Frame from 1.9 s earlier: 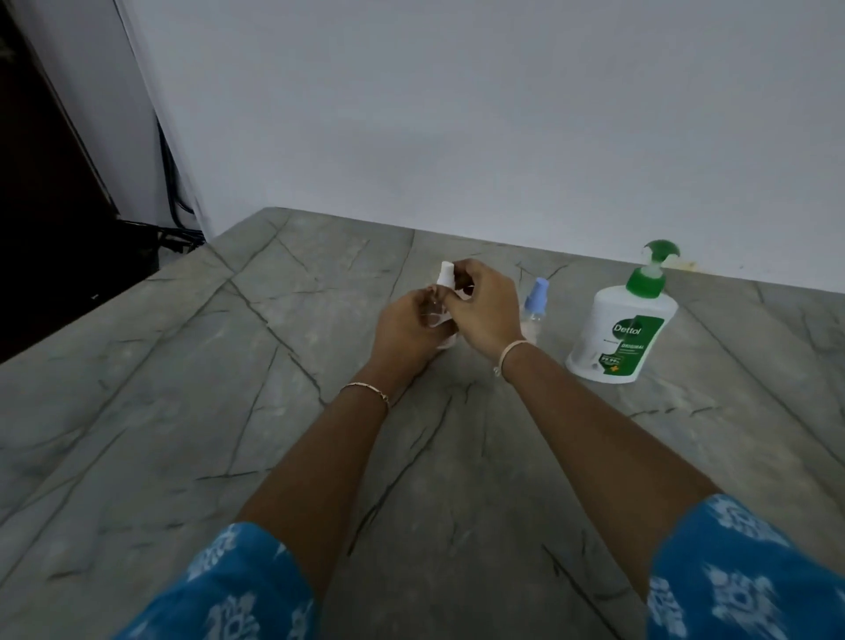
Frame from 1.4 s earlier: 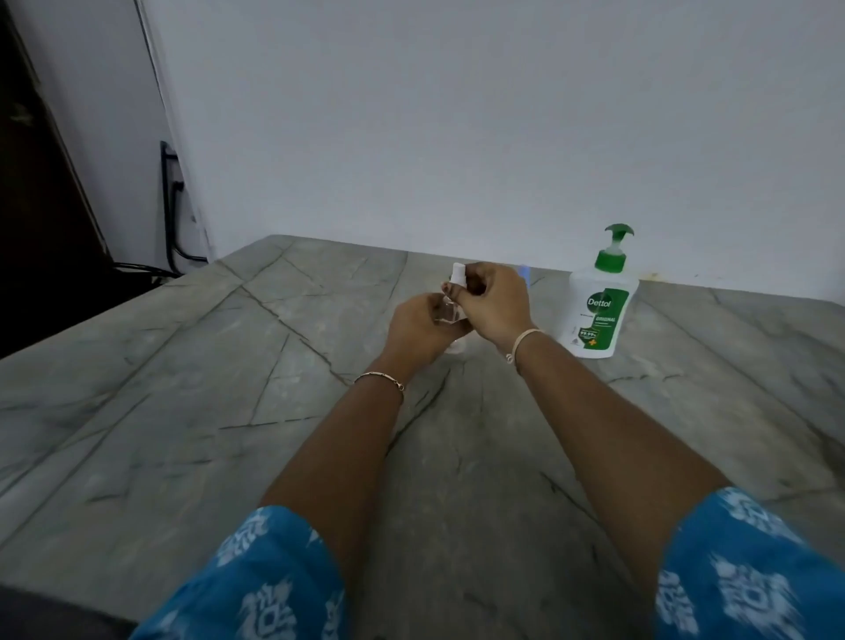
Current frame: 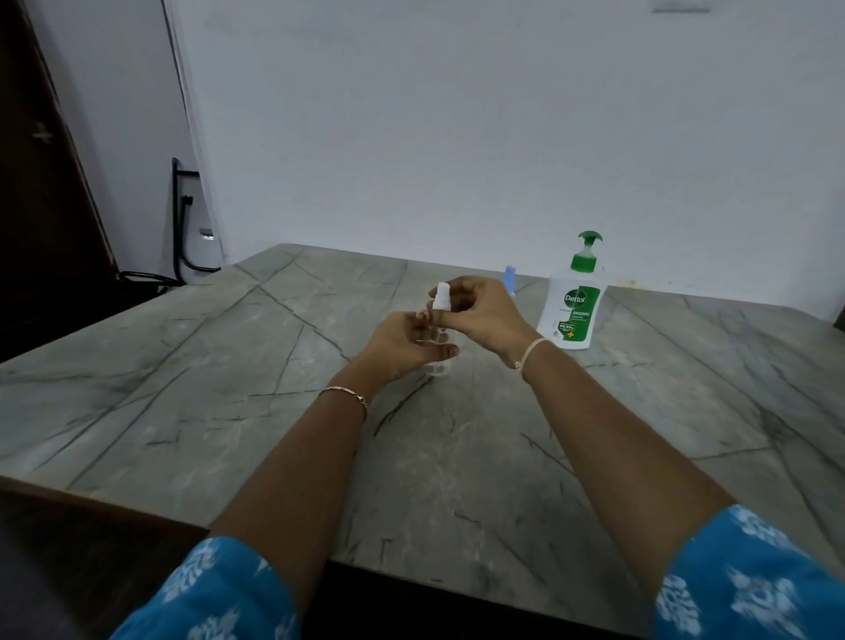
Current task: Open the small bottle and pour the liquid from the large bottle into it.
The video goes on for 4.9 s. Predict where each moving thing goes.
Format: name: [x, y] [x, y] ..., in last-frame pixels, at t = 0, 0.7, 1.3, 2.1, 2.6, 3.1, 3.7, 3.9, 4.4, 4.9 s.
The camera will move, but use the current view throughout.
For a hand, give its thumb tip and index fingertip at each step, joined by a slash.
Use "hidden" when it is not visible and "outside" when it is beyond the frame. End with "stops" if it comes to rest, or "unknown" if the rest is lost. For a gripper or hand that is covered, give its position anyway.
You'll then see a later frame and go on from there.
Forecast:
white spray cap with dip tube: [442, 298] [455, 274] [518, 338] [497, 354] stops
small clear bottle: [437, 346] [437, 347] [442, 346] [443, 346] [460, 348] [464, 346] [461, 350] [459, 351] [459, 351] [456, 358]
white and green Dettol pump bottle: [574, 306] [574, 306] [574, 306] [574, 306] [574, 306] [572, 308] [569, 318] [567, 326] [555, 369] [551, 358]
left hand: [457, 352]/[444, 331] [456, 355]/[444, 333] [461, 355]/[443, 328] [461, 359]/[445, 328] [475, 359]/[460, 328] [480, 357]/[464, 328] [478, 361]/[461, 332] stops
right hand: [425, 316]/[434, 296] [445, 286]/[452, 266] [510, 339]/[508, 329] [483, 361]/[501, 339] [566, 289]/[618, 272] [551, 303]/[589, 285] [544, 316]/[558, 286] [543, 325]/[548, 250] [510, 365]/[484, 267] [503, 366]/[463, 288]

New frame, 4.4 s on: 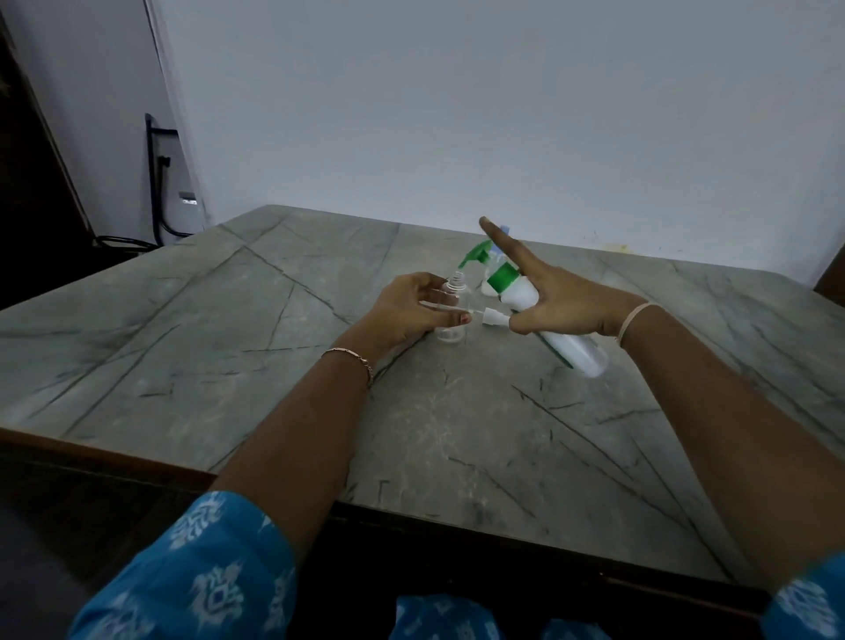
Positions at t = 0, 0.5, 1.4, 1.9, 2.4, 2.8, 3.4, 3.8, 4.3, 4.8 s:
white and green Dettol pump bottle: [548, 323] [544, 316] [535, 322] stops
left hand: [470, 323]/[452, 294] [476, 321]/[455, 293] [468, 313]/[457, 287] [468, 312]/[454, 285] [470, 310]/[455, 283] [467, 302]/[455, 283] [468, 292]/[455, 281] stops
right hand: [504, 320]/[480, 220] [497, 321]/[459, 243] [488, 316]/[466, 253] [486, 316]/[466, 253] [488, 319]/[462, 244] [486, 316]/[466, 255] [487, 315]/[466, 256] [489, 315]/[465, 256] [491, 312]/[458, 245] [491, 312]/[459, 252]

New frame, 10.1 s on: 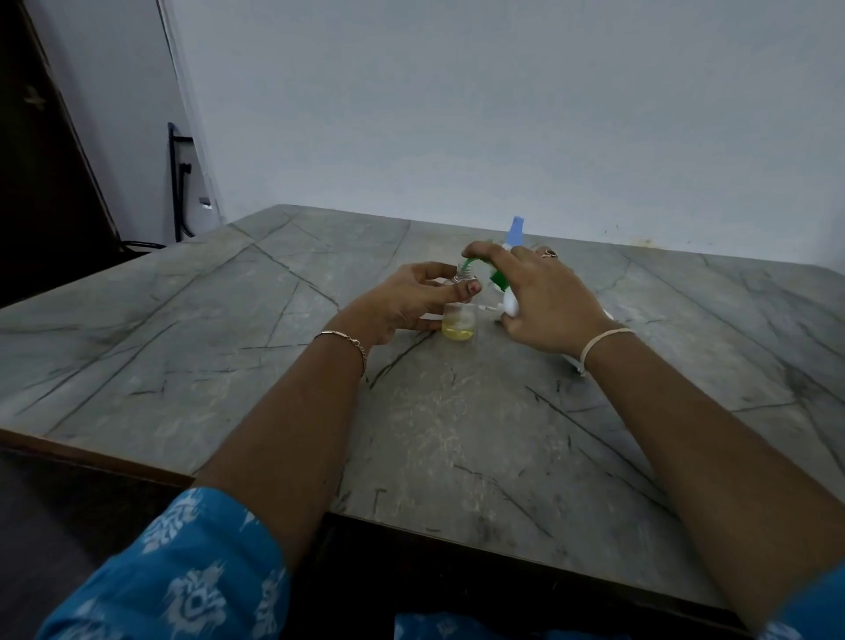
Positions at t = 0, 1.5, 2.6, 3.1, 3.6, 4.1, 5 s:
left hand: [476, 283]/[465, 274] [478, 283]/[469, 276] [477, 284]/[467, 275] [476, 283]/[466, 274] [476, 284]/[463, 276] [471, 323]/[460, 276] [473, 323]/[463, 279]

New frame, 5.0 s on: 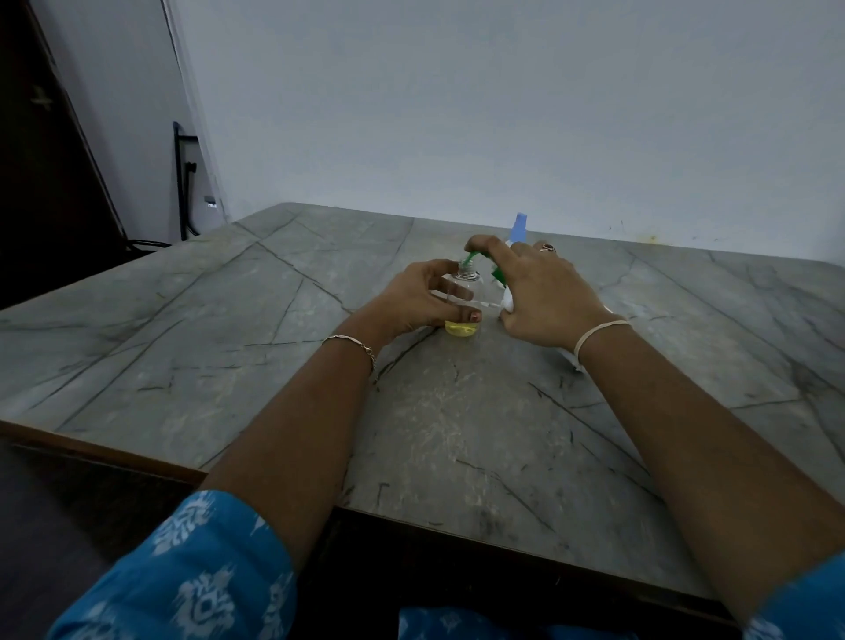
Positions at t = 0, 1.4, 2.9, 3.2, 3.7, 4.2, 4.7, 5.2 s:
left hand: [476, 319]/[466, 276] [478, 334]/[469, 276] [473, 341]/[470, 274] stops

